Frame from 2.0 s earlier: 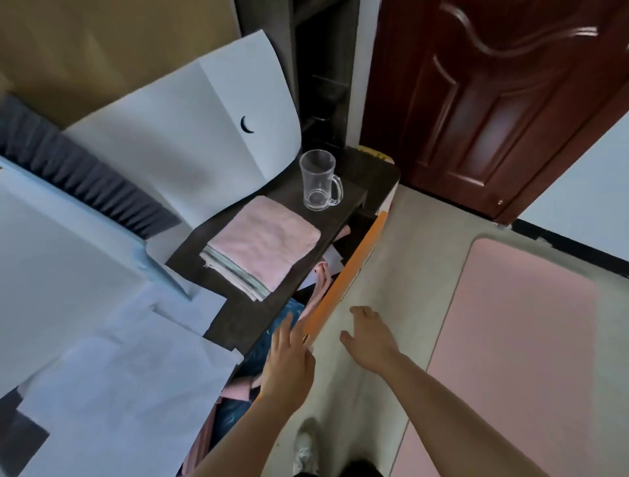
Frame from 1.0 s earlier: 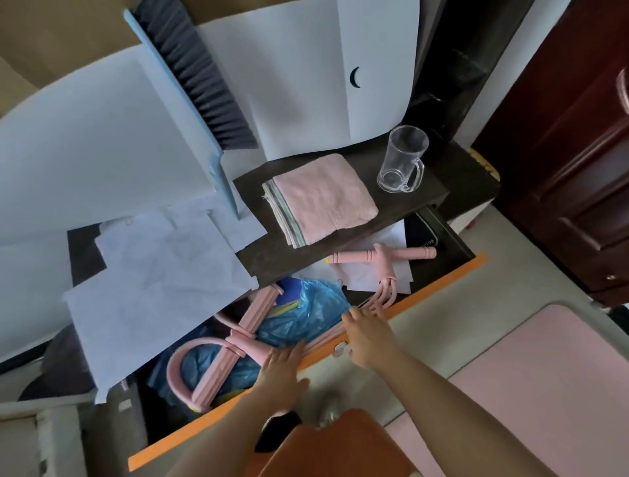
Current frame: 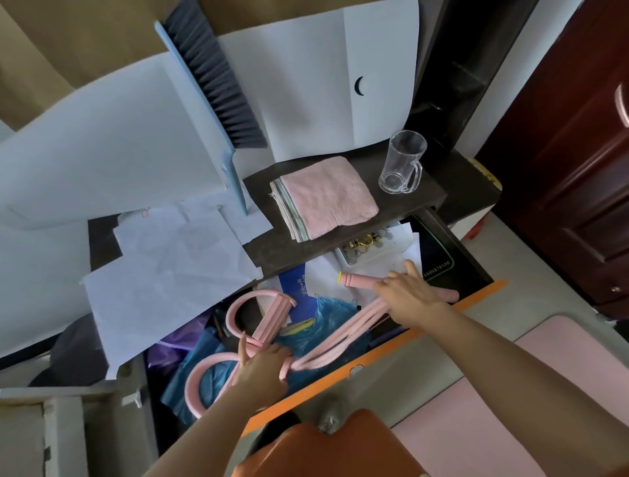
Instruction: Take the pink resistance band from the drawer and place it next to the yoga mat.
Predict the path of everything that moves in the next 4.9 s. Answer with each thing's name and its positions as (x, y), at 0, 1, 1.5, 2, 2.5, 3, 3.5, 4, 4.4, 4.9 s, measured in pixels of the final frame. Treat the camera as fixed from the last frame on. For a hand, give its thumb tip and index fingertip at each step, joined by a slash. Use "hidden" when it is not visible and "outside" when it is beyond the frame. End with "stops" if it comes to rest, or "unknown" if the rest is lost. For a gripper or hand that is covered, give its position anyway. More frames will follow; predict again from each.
pink resistance band: (329, 347) (369, 302) (327, 263) (304, 236) (326, 239) (506, 354) outside outside outside outside
left hand: (283, 374)/(291, 361) (343, 290)/(365, 281) (309, 235)/(324, 237) (283, 214)/(296, 213) (314, 211)/(323, 215) (500, 326)/(513, 340) (614, 446)/(628, 459) outside outside outside
right hand: (391, 298)/(379, 290) (430, 338)/(433, 355) (380, 294)/(382, 304) (349, 258)/(344, 265) (360, 271)/(356, 273) (533, 434)/(545, 439) outside outside outside outside

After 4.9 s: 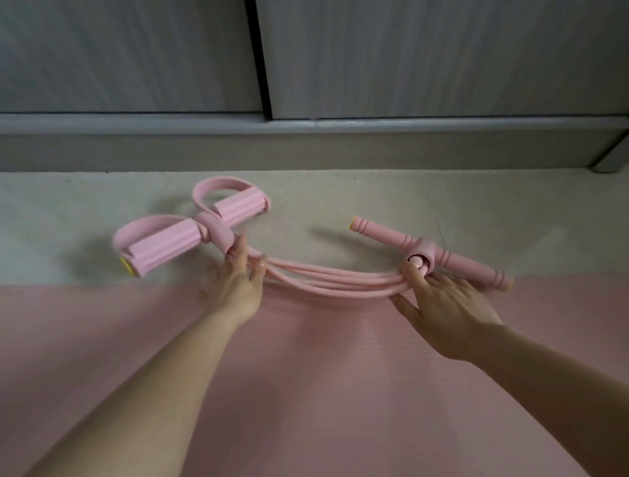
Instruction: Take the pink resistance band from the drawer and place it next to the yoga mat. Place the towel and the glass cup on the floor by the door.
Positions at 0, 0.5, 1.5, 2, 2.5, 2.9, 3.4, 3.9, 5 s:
pink resistance band: (324, 281) (307, 252) stops
left hand: (261, 258)/(243, 233) (261, 285)/(246, 258) (220, 299)/(199, 271) (204, 351)/(191, 322) unknown
right hand: (396, 293)/(403, 264) (386, 255)/(391, 221) (353, 290)/(366, 262) (312, 348)/(314, 297) unknown

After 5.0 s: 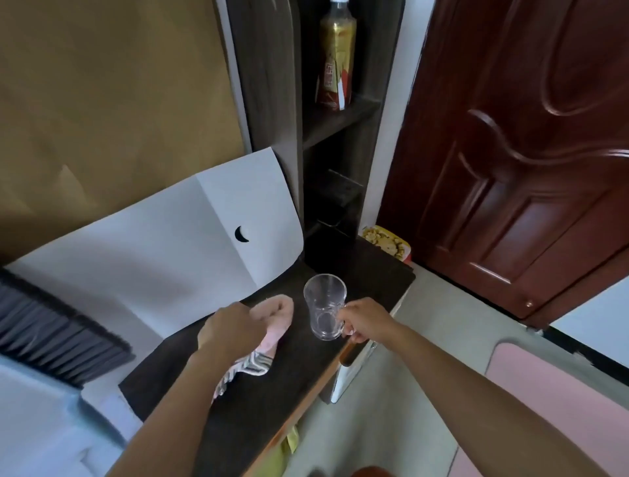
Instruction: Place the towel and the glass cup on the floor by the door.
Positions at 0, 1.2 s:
folded pink towel: (263, 334) (480, 292)
clear glass cup with handle: (325, 307) (526, 307)
left hand: (255, 316)/(251, 328) (479, 292)/(481, 294)
right hand: (341, 318)/(342, 327) (523, 320)/(520, 321)

